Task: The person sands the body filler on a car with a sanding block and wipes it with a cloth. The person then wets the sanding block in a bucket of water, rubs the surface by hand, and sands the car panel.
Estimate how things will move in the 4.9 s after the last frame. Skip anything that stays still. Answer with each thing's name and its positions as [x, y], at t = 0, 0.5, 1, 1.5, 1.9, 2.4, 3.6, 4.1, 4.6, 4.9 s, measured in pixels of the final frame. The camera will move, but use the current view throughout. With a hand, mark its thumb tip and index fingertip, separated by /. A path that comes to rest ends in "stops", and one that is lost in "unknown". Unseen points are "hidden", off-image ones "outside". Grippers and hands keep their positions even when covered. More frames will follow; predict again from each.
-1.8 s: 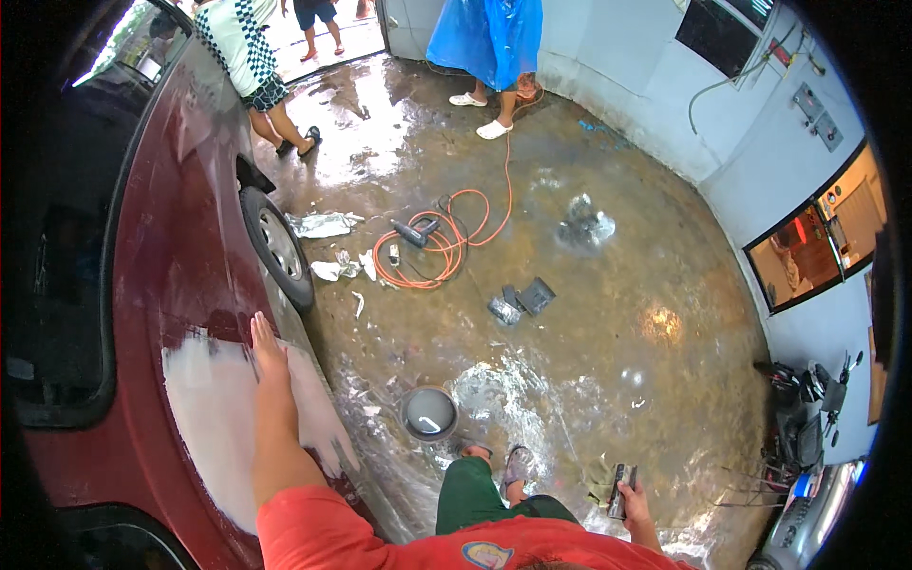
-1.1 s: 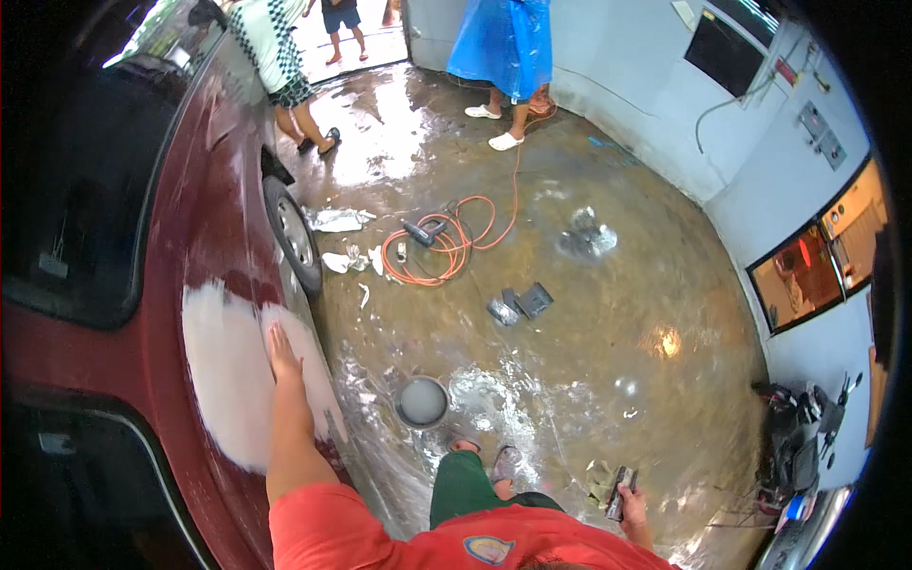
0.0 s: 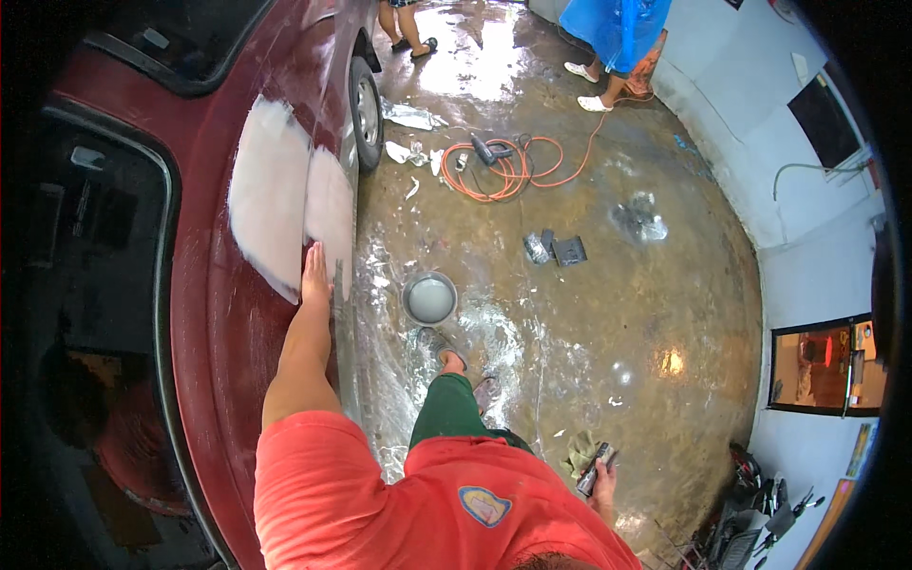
black sanding block with sandpaper: [596, 469] [586, 430] [486, 329] [548, 313] [592, 432] [589, 473] [328, 232] [321, 219] [318, 210] [335, 192]
light green cloth: [579, 455] [570, 420] [457, 318] [424, 311] [430, 318] hidden [217, 148] [184, 165] [193, 165] [197, 165]
left hand: [329, 281]/[323, 246] [464, 338]/[449, 329] [434, 290]/[472, 293] [401, 294]/[428, 295] [421, 313]/[424, 304] [440, 318]/[436, 319] [190, 173]/[241, 134] [163, 194]/[199, 162] [173, 192]/[208, 160] [176, 191]/[212, 163]
right hand: [600, 457]/[601, 456] [585, 416]/[588, 411] [479, 320]/[477, 301] [541, 309]/[544, 302] [584, 424]/[594, 417] [581, 475]/[588, 474] [324, 229]/[335, 225] [316, 219]/[330, 216] [316, 212]/[329, 211] [326, 200]/[337, 201]

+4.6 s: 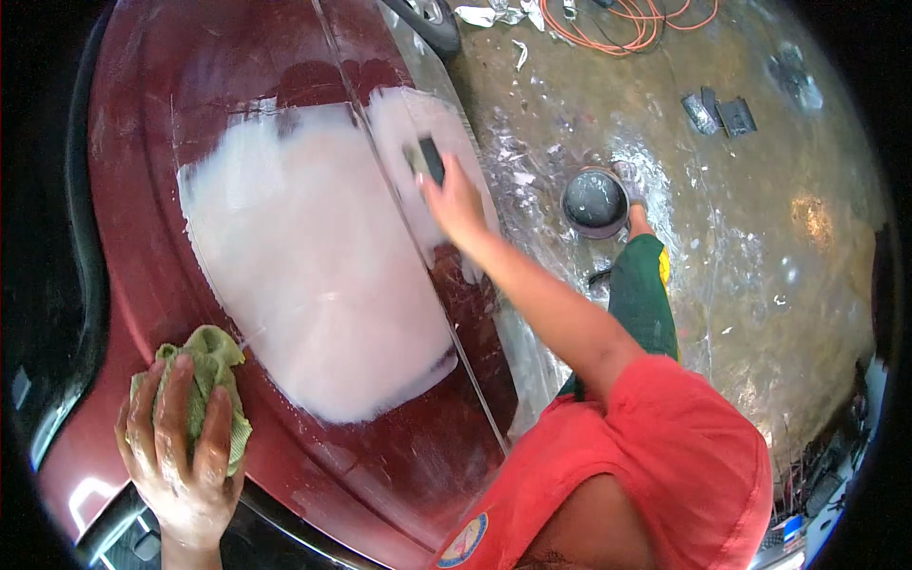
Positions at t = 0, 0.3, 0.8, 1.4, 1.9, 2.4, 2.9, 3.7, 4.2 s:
black sanding block with sandpaper: [426, 167] [438, 126] [424, 172] [436, 158] [436, 134] [436, 175] [437, 207] [418, 169] [429, 211]
light green cloth: [202, 388] [206, 375] [217, 388] [233, 389] [234, 382] [232, 389] [226, 393] [218, 377] [220, 378]
left hand: [218, 426]/[213, 388] [220, 422]/[220, 377] [232, 421]/[235, 390] [245, 422]/[252, 397] [246, 417]/[252, 395] [245, 435]/[250, 397] [238, 434]/[243, 394] [233, 426]/[241, 376] [235, 416]/[240, 383]
right hand: [425, 173]/[443, 160] [429, 145]/[447, 137] [425, 181]/[443, 165] [432, 165]/[450, 151] [430, 157]/[451, 118] [438, 192]/[456, 146] [435, 208]/[451, 159] [422, 182]/[439, 134] [423, 214]/[439, 164]

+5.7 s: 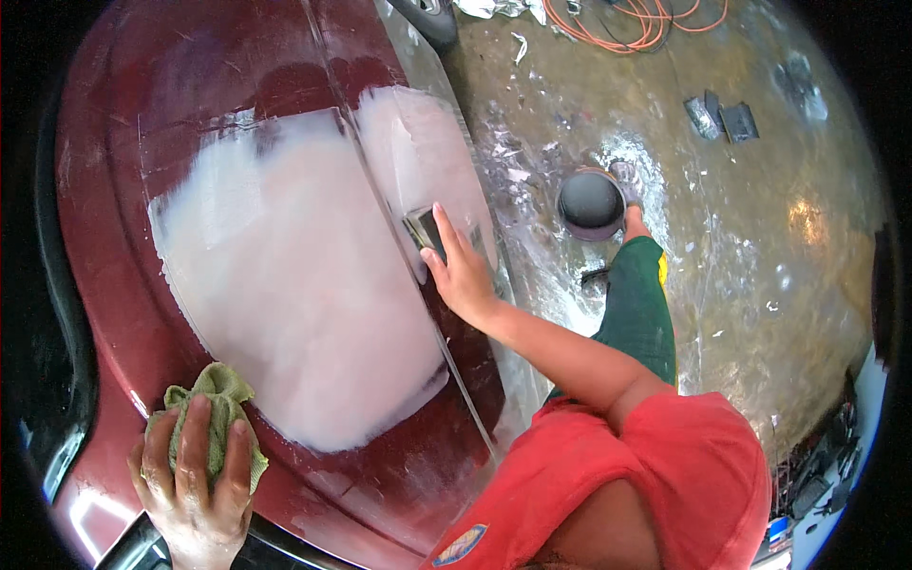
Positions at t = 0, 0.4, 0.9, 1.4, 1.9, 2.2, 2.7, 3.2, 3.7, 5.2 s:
black sanding block with sandpaper: [425, 234] [420, 224] [421, 230] [411, 190] [406, 133] [416, 220] [415, 202] [411, 185] [396, 133] [389, 196]
light green cloth: [214, 420] [212, 417] [197, 406] [199, 400] [201, 396] [201, 403] [203, 402] [203, 402] [206, 398] [196, 363]
left hand: [232, 466]/[230, 425] [227, 447]/[227, 416] [212, 442]/[207, 405] [219, 442]/[212, 404] [220, 442]/[214, 402] [223, 448]/[214, 407] [226, 449]/[219, 406] [226, 445]/[221, 404] [232, 445]/[226, 399] [197, 402]/[201, 342]
right hand: [422, 240]/[438, 190] [420, 221]/[436, 171] [417, 234]/[433, 182] [411, 201]/[428, 149] [404, 154]/[422, 102] [415, 227]/[432, 172] [410, 208]/[430, 152] [411, 191]/[426, 137] [401, 157]/[418, 104] [391, 211]/[401, 153]

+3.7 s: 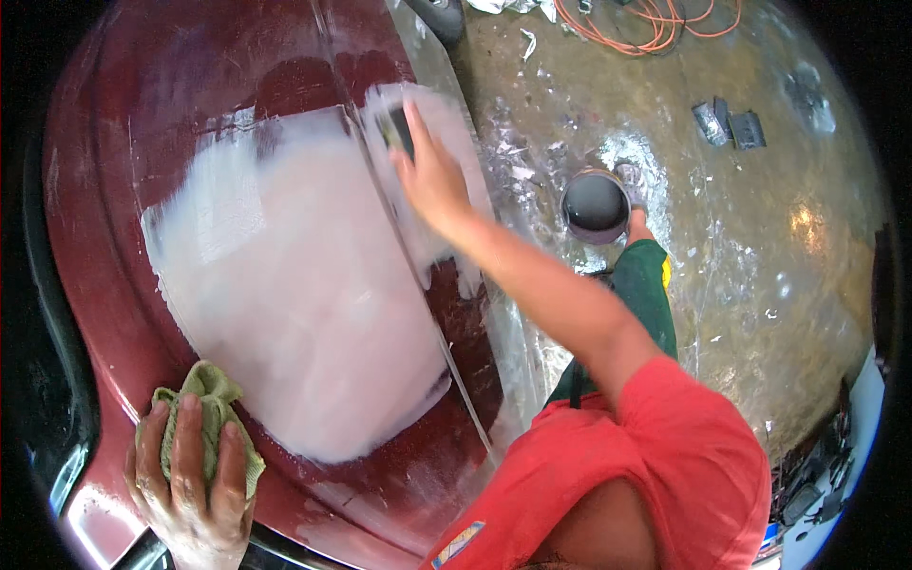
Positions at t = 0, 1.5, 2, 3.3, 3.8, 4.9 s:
black sanding block with sandpaper: [398, 135] [391, 201] [396, 203] [414, 224] [404, 157] [407, 111]
light green cloth: [208, 419] [196, 383] [194, 381] [185, 358] [191, 343] [194, 344]
left hand: [236, 462]/[229, 422] [199, 421]/[201, 365] [197, 423]/[203, 364] [188, 380]/[192, 320] [184, 372]/[189, 307] [187, 378]/[190, 308]
right hand: [402, 160]/[421, 105] [392, 217]/[403, 157] [399, 213]/[415, 153] [414, 225]/[428, 170] [406, 166]/[425, 113] [406, 144]/[426, 97]

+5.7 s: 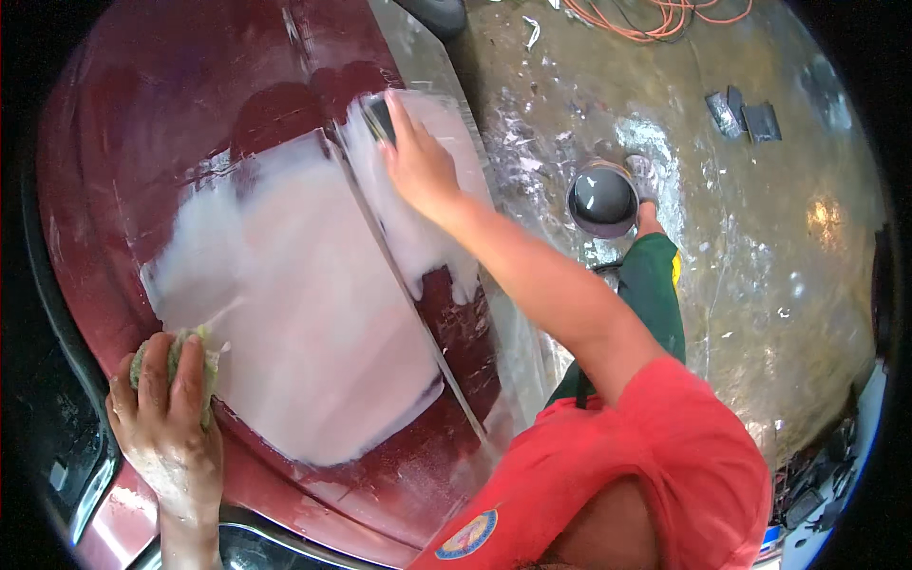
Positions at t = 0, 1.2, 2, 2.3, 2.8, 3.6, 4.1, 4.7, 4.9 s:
black sanding block with sandpaper: [379, 123] [403, 220] [396, 200] [386, 120] [381, 169] [371, 105] [380, 127] [391, 207] [378, 89]
light green cloth: [185, 366] [163, 363] [157, 361] [156, 360] [160, 362] [160, 354] [160, 355] [157, 364] [161, 364]
right hand: [390, 164]/[400, 107] [403, 225]/[417, 170] [396, 204]/[405, 149] [390, 154]/[406, 101] [387, 198]/[398, 141] [378, 134]/[392, 81] [384, 156]/[397, 104] [391, 219]/[400, 161] [380, 114]/[396, 61]

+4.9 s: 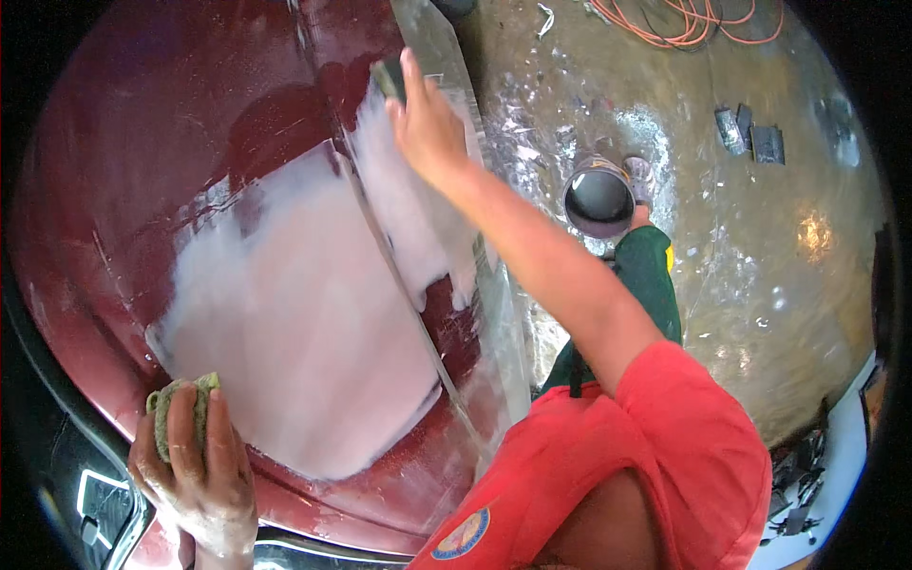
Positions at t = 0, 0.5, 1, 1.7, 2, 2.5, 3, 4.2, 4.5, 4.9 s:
black sanding block with sandpaper: [390, 85] [640, 126] [759, 316] [767, 272] [717, 213] [592, 156] [554, 129] [542, 116] [547, 112] [547, 109]
light green cloth: [182, 409] [406, 190] [351, 123] [486, 342] [538, 280] [590, 211] hidden [598, 206] stops
left hand: [210, 419]/[206, 394] [427, 210]/[427, 180] [414, 128]/[412, 122] [535, 322]/[533, 315] [606, 270]/[604, 265] [612, 193]/[605, 186] [609, 192]/[608, 186] [397, 129]/[349, 103] [422, 194]/[378, 175] [445, 243]/[403, 230]
right hand: [390, 113]/[413, 57] [638, 133]/[656, 97] [761, 309]/[781, 293] [767, 266]/[789, 242] [709, 215]/[720, 176] [594, 164]/[592, 132] [556, 137]/[543, 105] [541, 117]/[533, 86] stops

